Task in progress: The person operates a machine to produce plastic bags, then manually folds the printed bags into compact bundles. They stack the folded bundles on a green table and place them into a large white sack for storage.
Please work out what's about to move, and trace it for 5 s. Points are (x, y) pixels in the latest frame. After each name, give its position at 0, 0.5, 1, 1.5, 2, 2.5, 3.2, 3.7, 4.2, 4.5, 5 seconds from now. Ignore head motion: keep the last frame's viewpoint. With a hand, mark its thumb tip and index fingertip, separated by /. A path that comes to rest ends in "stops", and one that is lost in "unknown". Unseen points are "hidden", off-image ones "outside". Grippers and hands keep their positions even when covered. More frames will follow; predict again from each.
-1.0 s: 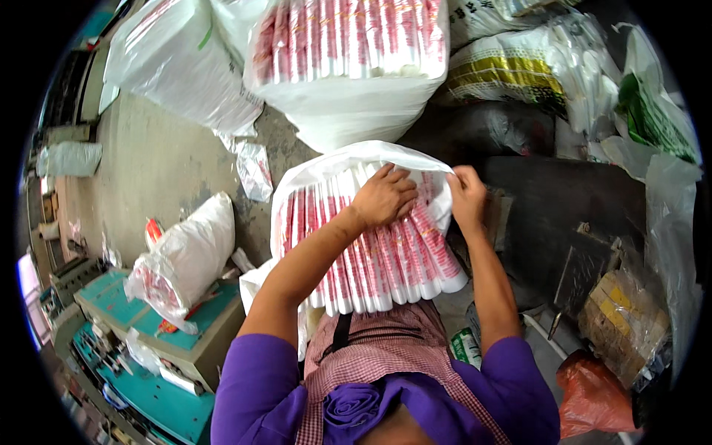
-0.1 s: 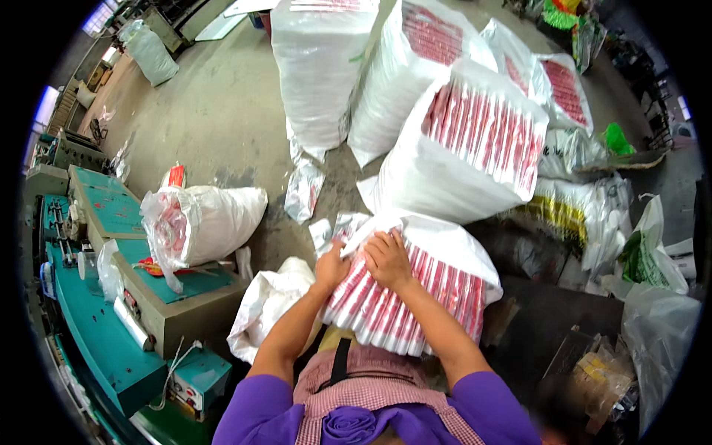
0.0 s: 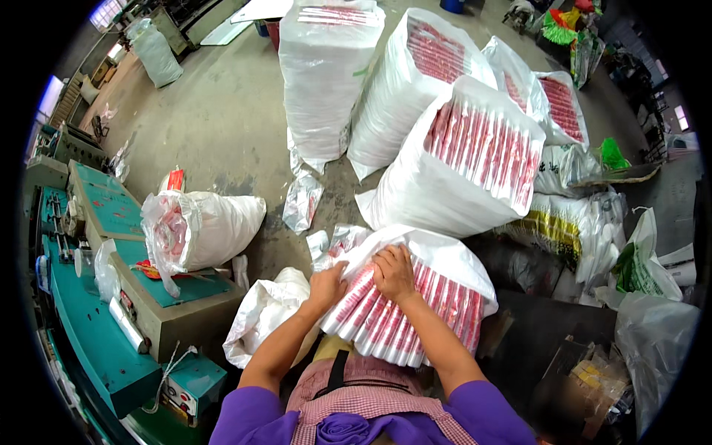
large white sack of red printed bag bundles: (406, 295) (407, 293) (410, 299) (412, 301) (418, 286) (414, 290) (411, 288) (409, 283) (414, 295) (412, 287) (412, 297)
left hand: (346, 281)/(346, 262) (348, 277)/(344, 254) (344, 300)/(325, 291) (334, 327)/(315, 309) (336, 318)/(344, 288) (366, 359)/(370, 345) (372, 357)/(373, 345) (402, 366)/(408, 355) (414, 365)/(429, 355) (349, 274)/(352, 251) (341, 278)/(347, 266)
right hand: (374, 267)/(375, 260) (382, 260)/(381, 254) (382, 260)/(383, 256) (356, 309)/(360, 284) (346, 308)/(340, 290) (436, 354)/(457, 331) (427, 351)/(446, 335) (416, 337)/(434, 323) (452, 316)/(485, 297) (474, 292)/(478, 290) (496, 292)/(493, 291)

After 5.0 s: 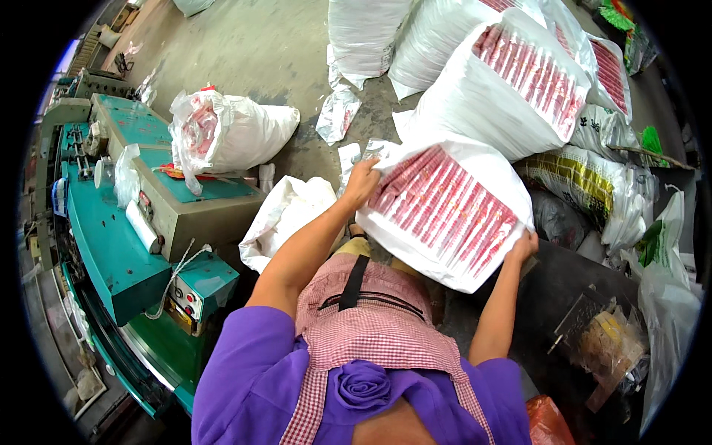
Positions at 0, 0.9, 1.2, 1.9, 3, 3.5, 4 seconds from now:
large white sack of red printed bag bundles: (443, 209) (421, 223) (405, 229) (378, 197) (325, 163) (312, 70) (326, 53)
left hand: (374, 173)/(382, 164) (343, 175)/(350, 160) (346, 187)/(353, 170) (311, 156)/(320, 141) (251, 193)/(244, 185) (245, 63)/(244, 52) (315, 67)/(315, 67)
right hand: (525, 227)/(522, 226) (519, 247)/(516, 237) (497, 256)/(495, 260) (473, 214)/(470, 211) (428, 164)/(423, 164) (427, 54)/(423, 55) (416, 24)/(415, 26)

